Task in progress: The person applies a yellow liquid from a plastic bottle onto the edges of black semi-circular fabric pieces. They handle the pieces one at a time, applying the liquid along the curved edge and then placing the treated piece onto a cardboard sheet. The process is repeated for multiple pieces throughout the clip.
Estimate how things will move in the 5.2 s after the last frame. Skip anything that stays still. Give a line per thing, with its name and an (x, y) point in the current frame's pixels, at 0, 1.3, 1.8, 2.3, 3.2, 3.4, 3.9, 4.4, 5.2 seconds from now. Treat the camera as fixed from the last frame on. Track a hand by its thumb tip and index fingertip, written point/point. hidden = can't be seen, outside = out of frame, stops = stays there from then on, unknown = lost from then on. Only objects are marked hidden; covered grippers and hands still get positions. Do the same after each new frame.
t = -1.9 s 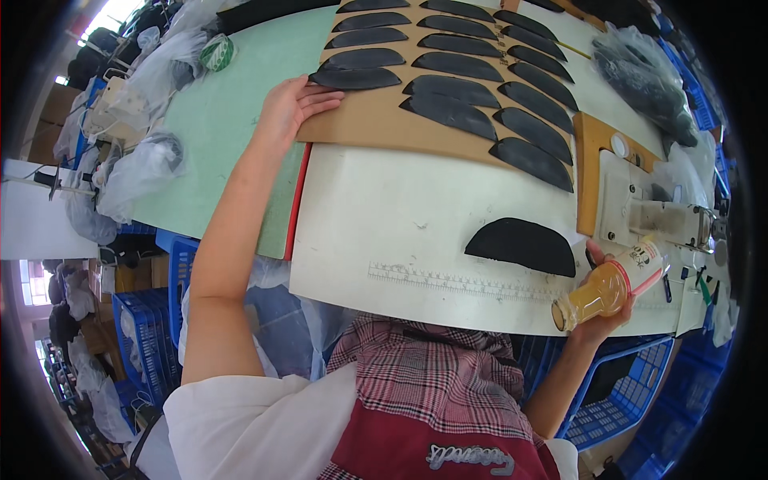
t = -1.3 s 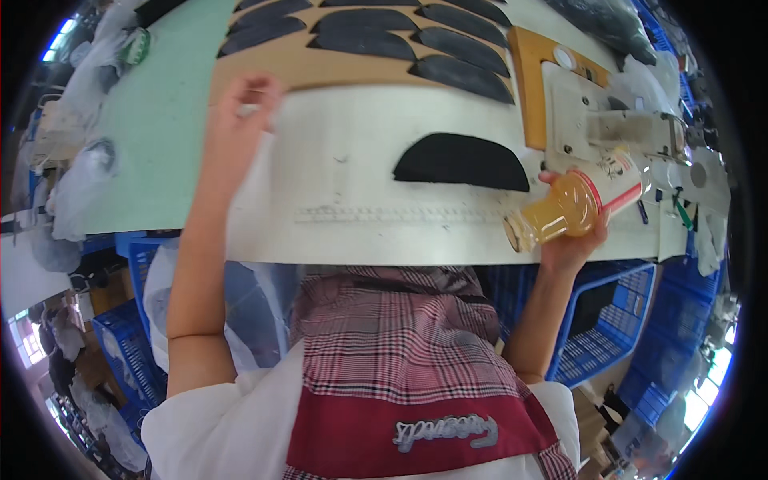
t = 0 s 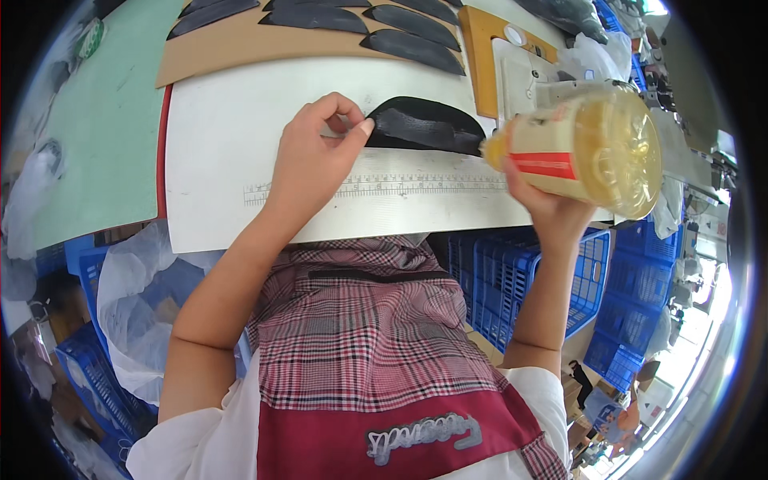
plastic bottle of yellow liquid: (574, 149) (555, 145) (578, 189) (544, 182) (545, 183) (545, 184) (543, 185) (544, 185) (543, 201)
black semi-circular fabric piece: (426, 125) (426, 125) (426, 125) (426, 125) (426, 125) (426, 126) (427, 126) (425, 125) (491, 93)
left hand: (361, 128)/(357, 129) (361, 128)/(353, 129) (355, 132)/(355, 115) (368, 154)/(361, 121) (362, 137)/(354, 113) (362, 135)/(351, 116) (363, 125)/(344, 120) (356, 118)/(338, 132) (464, 57)/(480, 73)
right hand: (502, 164)/(538, 131) (477, 165)/(530, 123) (601, 193)/(574, 162) (572, 194)/(538, 154) (573, 198)/(539, 157) (571, 198)/(542, 157) (574, 201)/(541, 158) (572, 201)/(540, 158) (569, 219)/(521, 165)

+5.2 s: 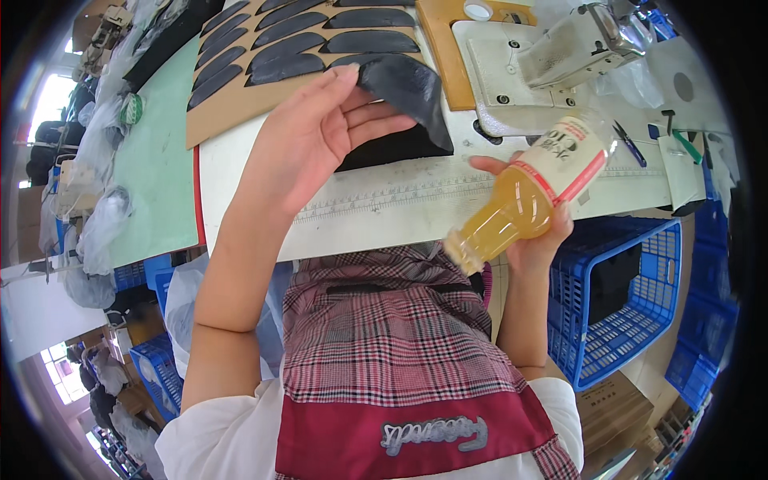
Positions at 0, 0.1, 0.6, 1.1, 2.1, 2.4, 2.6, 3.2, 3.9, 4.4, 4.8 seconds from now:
plastic bottle of yellow liquid: (538, 190) (525, 195) (516, 158) (532, 139) (542, 116) (410, 64) (357, 53) (560, 114) (433, 39) (595, 156) (557, 160)
black semi-circular fabric piece: (406, 86) (425, 84) (192, 61) (220, 83) (214, 110) stops
left hand: (351, 68)/(391, 72) (361, 55)/(404, 58) (145, 82)/(170, 62) (183, 98)/(202, 83) (314, 154)/(316, 145) (338, 152)/(341, 148) (342, 151)/(341, 148) (344, 149)/(343, 146) (347, 151)/(345, 150) (325, 159)/(330, 138) (334, 171)/(324, 146)
right hand: (570, 207)/(511, 152) (555, 215)/(496, 149) (547, 171)/(497, 115) (565, 138)/(521, 102) (568, 120)/(530, 83) (351, 122)/(386, 81) (304, 155)/(331, 85) (493, 150)/(529, 102) (369, 132)/(412, 71) (627, 154)/(590, 119) (593, 164)/(556, 127)

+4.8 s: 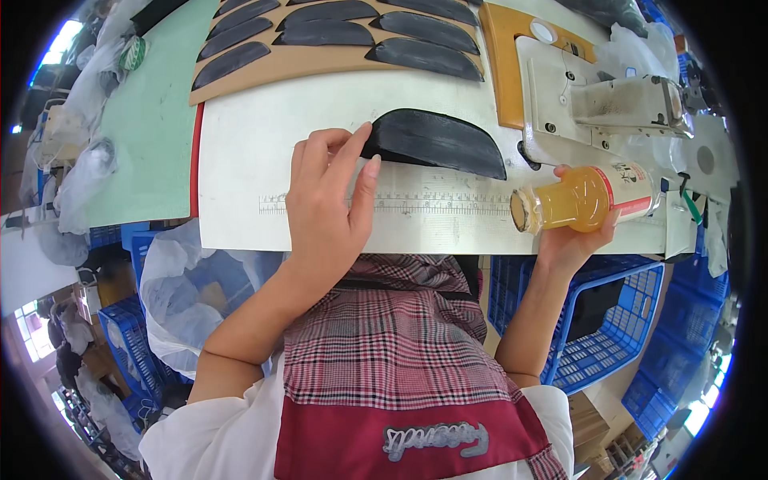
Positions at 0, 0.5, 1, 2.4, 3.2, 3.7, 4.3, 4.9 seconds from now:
plastic bottle of yellow liquid: (586, 198) (584, 199) (584, 202) (581, 229) (571, 198) stops
black semi-circular fabric piece: (436, 142) (436, 142) (441, 140) (499, 104) outside outside outside outside
left hand: (373, 163)/(366, 132) (371, 156)/(373, 129) (371, 158)/(376, 135) (462, 79)/(496, 92) outside outside outside outside
right hand: (619, 213)/(590, 167) (620, 217)/(584, 167) (623, 219)/(587, 167) (621, 246)/(574, 185) (594, 224)/(555, 169) (608, 231)/(573, 175) (603, 220)/(563, 169) (607, 228)/(568, 173)

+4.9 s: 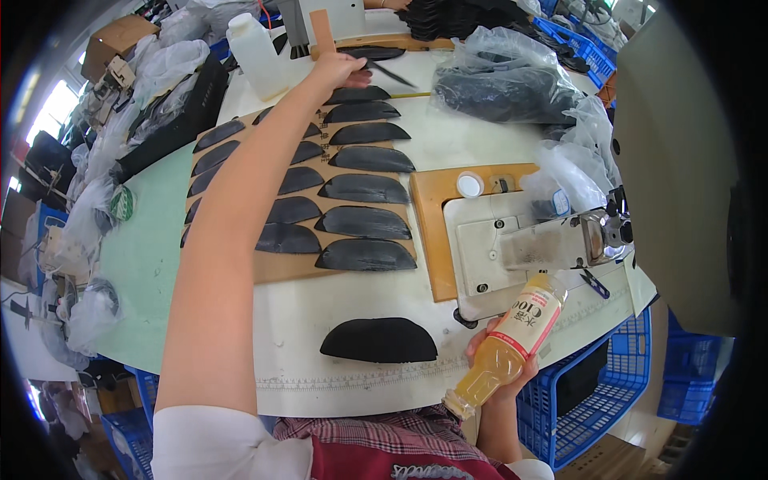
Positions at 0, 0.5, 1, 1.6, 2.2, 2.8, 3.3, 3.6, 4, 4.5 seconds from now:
plastic bottle of yellow liquid: (511, 341) (510, 341) (510, 340) (487, 344) (399, 328) (519, 346) (506, 334) (572, 342) (527, 326) (529, 332)
black semi-circular fabric piece: (386, 72) (364, 92) (372, 117) stops
left hand: (365, 59)/(364, 67) (336, 93)/(330, 94) (331, 86)/(325, 89) (324, 335)/(326, 326) (337, 334)/(335, 329) (340, 328)/(339, 324) (341, 330)/(340, 329) (327, 334)/(332, 322) (335, 364)/(329, 337) (334, 362)/(330, 341)
right hand: (541, 357)/(505, 313) (538, 356)/(506, 313) (541, 355)/(506, 311) (467, 369)/(478, 319) (349, 369)/(358, 333) (461, 356)/(502, 321) (440, 360)/(478, 326) (569, 347)/(563, 311) (557, 333)/(526, 299) (562, 338)/(527, 302)

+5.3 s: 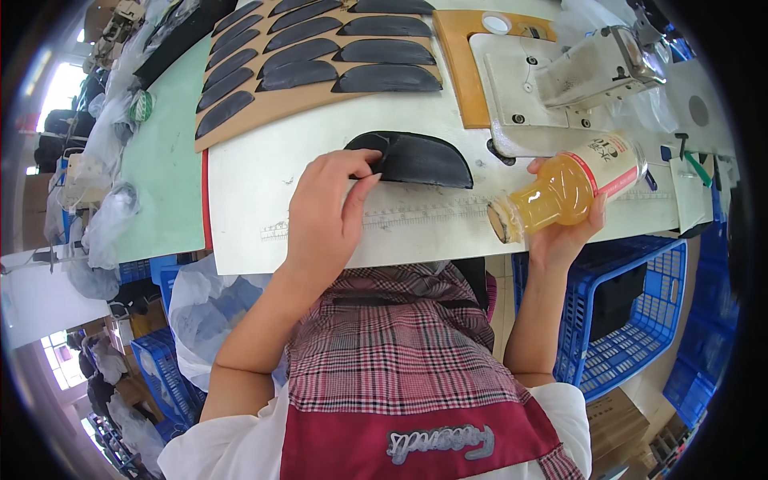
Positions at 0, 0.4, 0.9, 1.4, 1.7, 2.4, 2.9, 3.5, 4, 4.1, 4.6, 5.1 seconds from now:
plastic bottle of yellow liquid: (569, 185) (571, 186) (573, 187) (574, 198) (574, 196) (563, 174) (401, 81) (613, 161) (476, 71) (551, 98) (574, 185) (572, 194)
black semi-circular fabric piece: (420, 160) (377, 133) outside outside outside stops
left hand: (367, 176)/(362, 172) (305, 132)/(351, 116) outside outside outside (349, 154)/(356, 152) (366, 160)/(364, 157) (365, 156)/(363, 159) (369, 161)/(366, 163) (368, 160)/(366, 162) (349, 189)/(343, 156) (350, 183)/(340, 158)

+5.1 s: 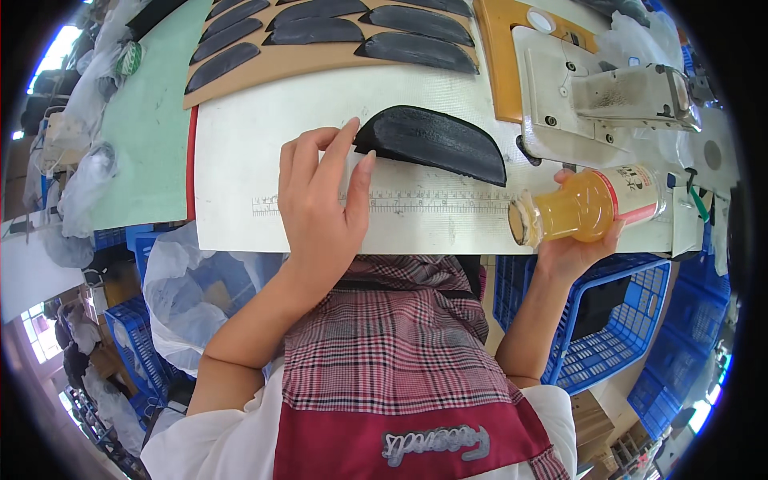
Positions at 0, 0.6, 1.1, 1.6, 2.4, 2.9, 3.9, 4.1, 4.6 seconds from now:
plastic bottle of yellow liquid: (588, 205) (584, 206) (583, 204) (585, 201) (582, 208) (579, 208) (450, 54) (509, 103) (651, 209)
black semi-circular fabric piece: (432, 142) (434, 144) (459, 150) (442, 80) outside outside hidden hidden hidden
left hand: (366, 158)/(357, 128) (364, 145)/(357, 138) (401, 176)/(399, 166) (307, 41)/(371, 39) outside outside (375, 134)/(375, 133) stops
right hand: (624, 228)/(592, 171) (621, 227)/(586, 169) (621, 228)/(583, 167) (622, 225)/(581, 167) (614, 240)/(581, 178) (617, 236)/(576, 175) (355, 149)/(406, 70) (402, 168)/(430, 92) (606, 192)/(631, 179)

